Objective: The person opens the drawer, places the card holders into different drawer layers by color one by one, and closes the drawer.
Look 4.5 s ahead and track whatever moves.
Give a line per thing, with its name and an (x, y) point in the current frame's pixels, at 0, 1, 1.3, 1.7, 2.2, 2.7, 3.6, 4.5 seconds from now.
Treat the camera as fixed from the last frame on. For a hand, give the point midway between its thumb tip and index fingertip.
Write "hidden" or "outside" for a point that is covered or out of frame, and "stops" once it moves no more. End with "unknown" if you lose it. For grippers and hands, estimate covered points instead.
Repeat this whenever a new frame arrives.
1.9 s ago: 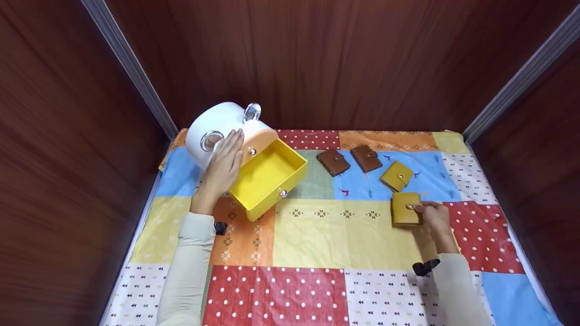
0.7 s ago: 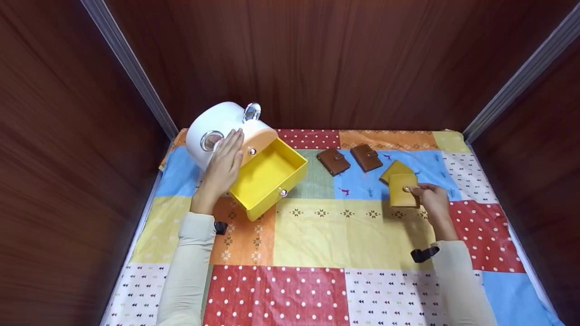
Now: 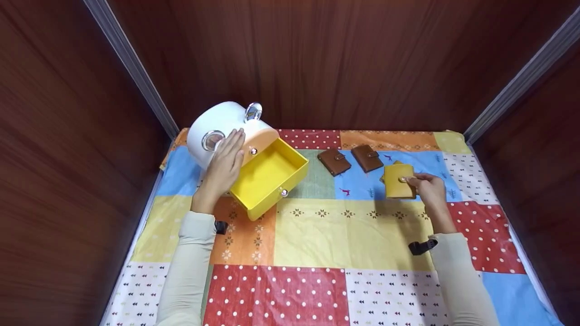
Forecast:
yellow card holder: (399, 181) (388, 174) (384, 171) (378, 167) (368, 164) (356, 162) (339, 158) (319, 156)
right hand: (413, 172) (402, 164) (399, 162) (393, 157) (383, 154) (371, 152) (353, 149) (332, 146)

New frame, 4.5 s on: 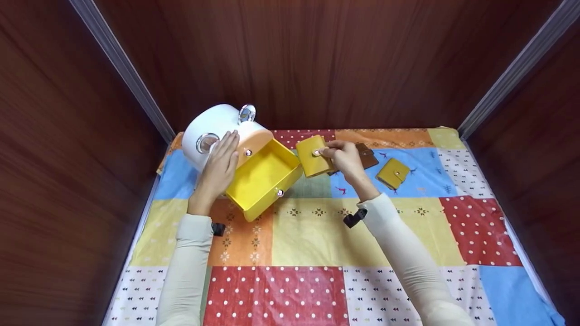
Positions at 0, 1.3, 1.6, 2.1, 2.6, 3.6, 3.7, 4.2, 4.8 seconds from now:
yellow card holder: (314, 156) (290, 158) (285, 159) (277, 161) (268, 165) (259, 173) (258, 173) (253, 178) (254, 181)
right hand: (326, 145) (302, 147) (297, 148) (288, 150) (278, 154) (269, 162) (268, 163) (263, 167) (264, 169)

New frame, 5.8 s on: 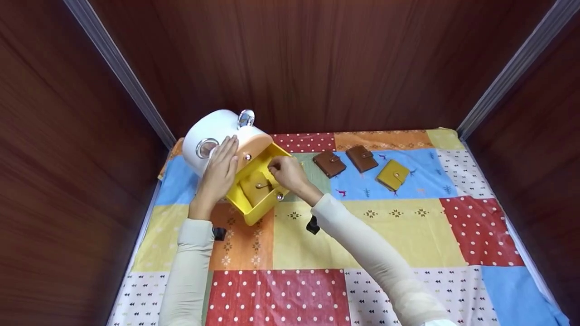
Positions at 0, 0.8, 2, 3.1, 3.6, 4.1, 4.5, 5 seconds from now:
right hand: (275, 166) (306, 153) (357, 151) (383, 155) (390, 158) (394, 161) (397, 164) (403, 172)

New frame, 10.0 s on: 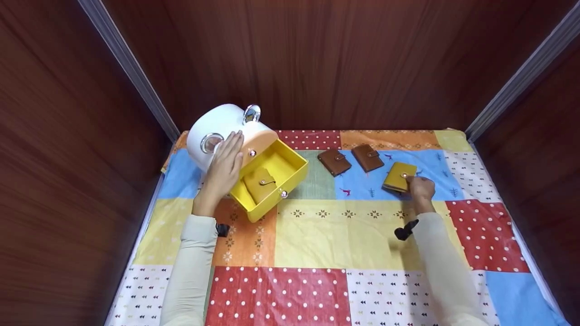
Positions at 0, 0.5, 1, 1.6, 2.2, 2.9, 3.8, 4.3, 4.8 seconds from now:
yellow card holder: (400, 177) (397, 174) (395, 170) (391, 165) (383, 162) (377, 158) (368, 154) (363, 153) (358, 153)
right hand: (413, 174) (408, 170) (406, 166) (402, 162) (397, 159) (390, 155) (382, 150) (378, 149) (371, 149)

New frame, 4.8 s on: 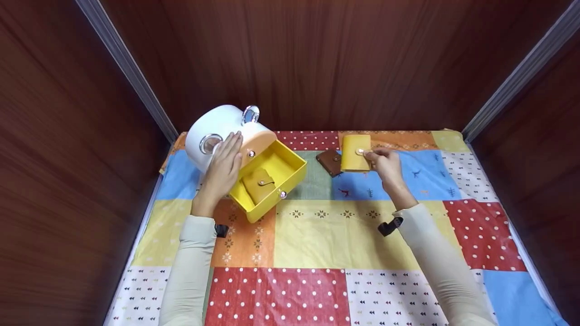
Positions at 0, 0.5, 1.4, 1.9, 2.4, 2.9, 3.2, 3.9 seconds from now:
yellow card holder: (356, 153) (350, 152) (342, 150) (337, 149) (330, 149) (320, 149) (312, 151) (295, 155)
right hand: (369, 149) (364, 148) (356, 146) (351, 144) (345, 143) (333, 144) (326, 145) (307, 150)

